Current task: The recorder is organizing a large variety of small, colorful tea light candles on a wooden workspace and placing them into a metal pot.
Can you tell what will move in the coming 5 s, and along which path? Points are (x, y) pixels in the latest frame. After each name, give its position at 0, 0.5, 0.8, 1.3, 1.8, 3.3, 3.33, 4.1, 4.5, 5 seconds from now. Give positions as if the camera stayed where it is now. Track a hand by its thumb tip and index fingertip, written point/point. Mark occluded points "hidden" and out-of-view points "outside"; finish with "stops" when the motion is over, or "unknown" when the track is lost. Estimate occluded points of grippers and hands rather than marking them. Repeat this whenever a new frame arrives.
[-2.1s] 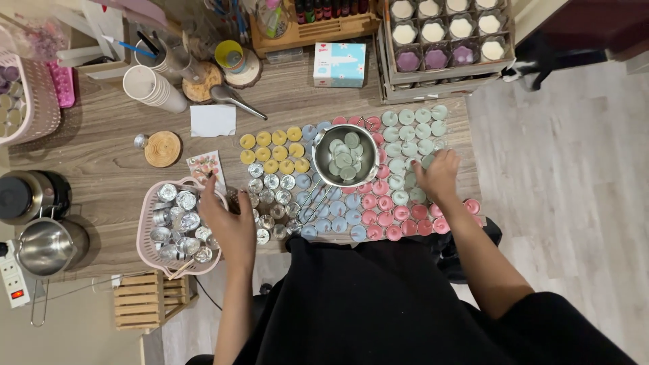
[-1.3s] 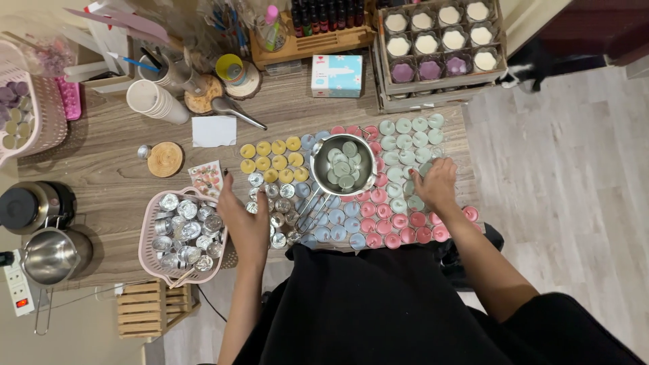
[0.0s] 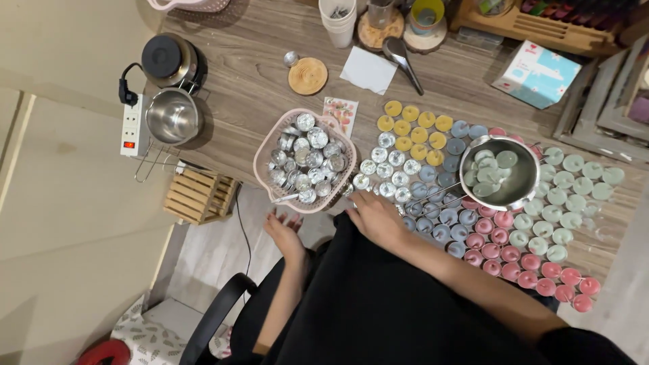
small metal spoon: (288, 198) (317, 167) (335, 148) (517, 184) (629, 235) outside outside (598, 205) (597, 213) (604, 191)
left hand: (270, 216)/(277, 212) (257, 205)/(273, 199) (269, 202)/(266, 200) (335, 215)/(335, 211) (370, 197)/(359, 188) (476, 217)/(465, 198) (477, 217)/(466, 198) (486, 218)/(476, 201) (489, 216)/(480, 198) (488, 220)/(478, 204)
right hand: (351, 212)/(350, 198) (299, 206)/(287, 194) (338, 155)/(331, 156) (577, 189)/(542, 185) outside outside outside (607, 210)/(588, 215) (598, 225)/(586, 226) (606, 194)/(599, 204)

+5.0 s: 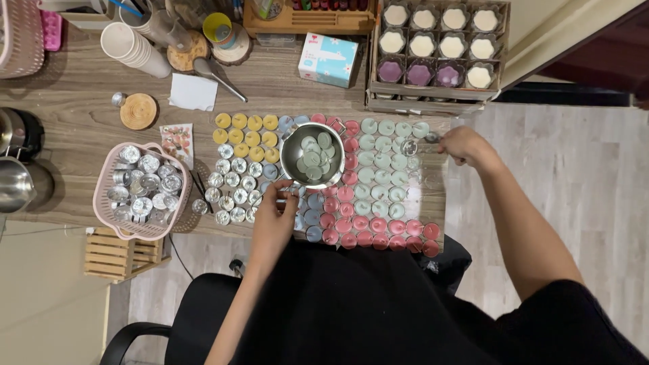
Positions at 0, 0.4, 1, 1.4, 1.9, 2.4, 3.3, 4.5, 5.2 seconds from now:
small metal spoon: (437, 140) (451, 156) (445, 157) (440, 158) (434, 159) stops
pale green wax tea light: (420, 129) (417, 135) (413, 145) (410, 152) (344, 178) (314, 172) (296, 152) hidden hidden
aluminium tea light cup: hidden hidden (412, 147) (402, 152) (334, 185) (294, 179) (325, 157) (413, 188) (414, 193)
left hand: (295, 196)/(291, 184) (294, 192)/(291, 181) (295, 198)/(292, 184) (305, 192)/(308, 181) (328, 176)/(331, 169) (294, 172)/(293, 170) (279, 147)/(280, 143) (274, 191)/(274, 167) (284, 198)/(282, 171)
right hand: (442, 142)/(441, 151) (459, 166)/(456, 171) (416, 160)/(425, 136) (397, 160)/(404, 143) (350, 188)/(336, 172) (323, 178)/(312, 167) (348, 158)/(343, 145) (413, 194)/(430, 181) (395, 134)/(412, 114)

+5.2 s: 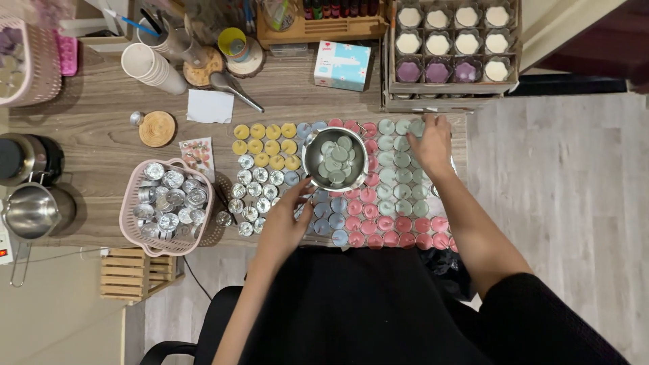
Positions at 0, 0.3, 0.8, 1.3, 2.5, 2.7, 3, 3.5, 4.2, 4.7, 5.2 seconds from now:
pale green wax tea light: hidden hidden hidden (368, 177) (325, 172) (328, 172) (351, 151) hidden hidden hidden hidden
aluminium tea light cup: hidden (420, 127) (417, 130) (369, 173) (321, 173) (321, 173) (304, 172) (336, 175) (353, 167) stops
left hand: (311, 205)/(307, 178) (312, 209)/(310, 184) (324, 205)/(324, 178) (371, 206)/(362, 160) (321, 185)/(328, 162) (319, 182)/(325, 164) (305, 185)/(307, 161) (340, 191)/(333, 159) (357, 190)/(347, 150) (338, 174)/(343, 156) (334, 170)/(340, 155)
right hand: (409, 135)/(424, 115) (415, 131)/(420, 121) (410, 128)/(409, 123) (376, 167)/(366, 155) (339, 174)/(335, 174) (344, 170)/(338, 171) (361, 150)/(363, 146) (359, 174)/(341, 174) (373, 172)/(358, 170) (367, 177)/(356, 173) (361, 177)/(354, 175)

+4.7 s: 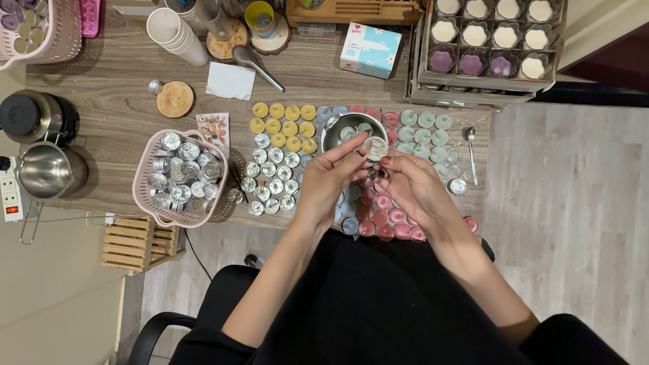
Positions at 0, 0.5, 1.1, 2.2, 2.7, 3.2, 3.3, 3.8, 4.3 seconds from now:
aluminium tea light cup: (375, 149) (371, 148) (365, 146) (341, 138) (349, 142) (351, 145) (352, 145) (341, 149) (339, 150)
left hand: (360, 154)/(366, 137) (356, 150)/(363, 136) (353, 149)/(359, 135) (329, 143)/(331, 128) (335, 146)/(340, 132) (338, 149)/(343, 134) (340, 149)/(345, 135) (330, 148)/(334, 138) (328, 150)/(332, 139)
right hand: (389, 160)/(377, 155) (382, 160)/(374, 158) (376, 153)/(368, 153) (367, 150)/(366, 137) (364, 145)/(359, 141) (363, 144)/(359, 145) (361, 144)/(357, 145) (365, 142)/(360, 133) (357, 148)/(354, 134)

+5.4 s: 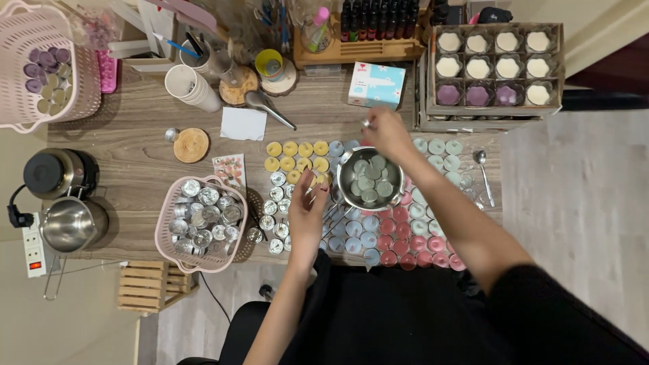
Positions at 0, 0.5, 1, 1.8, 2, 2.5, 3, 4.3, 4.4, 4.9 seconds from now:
aluminium tea light cup: (471, 206) (471, 206) (471, 206) (471, 206) (471, 206) (471, 206) (469, 201) (387, 198) (391, 199) (395, 203)
aluminium tea light cup: (366, 124) (357, 124) (348, 126) (216, 199) hidden hidden hidden hidden hidden hidden
left hand: (324, 189)/(309, 171) (320, 199)/(305, 186) (213, 246)/(205, 264) (236, 242)/(239, 243) (297, 251)/(281, 247) (303, 250)/(293, 245) (277, 210)/(256, 196) (386, 215)/(385, 184) (389, 216)/(388, 186) (390, 215)/(391, 188)
right hand: (363, 131)/(370, 122) (372, 114)/(377, 103) (350, 126)/(355, 124) (226, 211)/(208, 199) (266, 194)/(258, 183) (514, 197)/(520, 189) (464, 209)/(472, 193) (404, 188)/(386, 183) (408, 189)/(387, 182) (413, 198)/(399, 184)

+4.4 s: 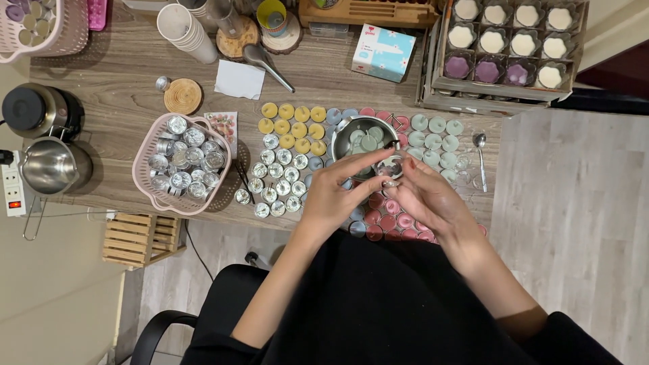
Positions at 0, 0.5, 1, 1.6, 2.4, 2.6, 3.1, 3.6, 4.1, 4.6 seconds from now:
aluminium tea light cup: (390, 167) (393, 171) (395, 171) (389, 168) (365, 151) (363, 154) (370, 158) (354, 144) (359, 142) (363, 149)
left hand: (387, 183)/(389, 152) (387, 182)/(391, 153) (389, 180)/(396, 154) (383, 179)/(390, 150) (343, 160)/(341, 148) (351, 152)/(353, 150) (364, 151)/(362, 148) (345, 152)/(348, 144) (349, 154)/(355, 150) (350, 149)/(362, 146)
right hand: (408, 160)/(387, 152) (413, 168)/(399, 154) (408, 173)/(398, 160) (401, 168)/(392, 161) (375, 143)/(368, 145) (377, 149)/(368, 152) (381, 152)/(364, 141) (376, 149)/(365, 143) (376, 154)/(369, 148) (377, 155)/(369, 153)

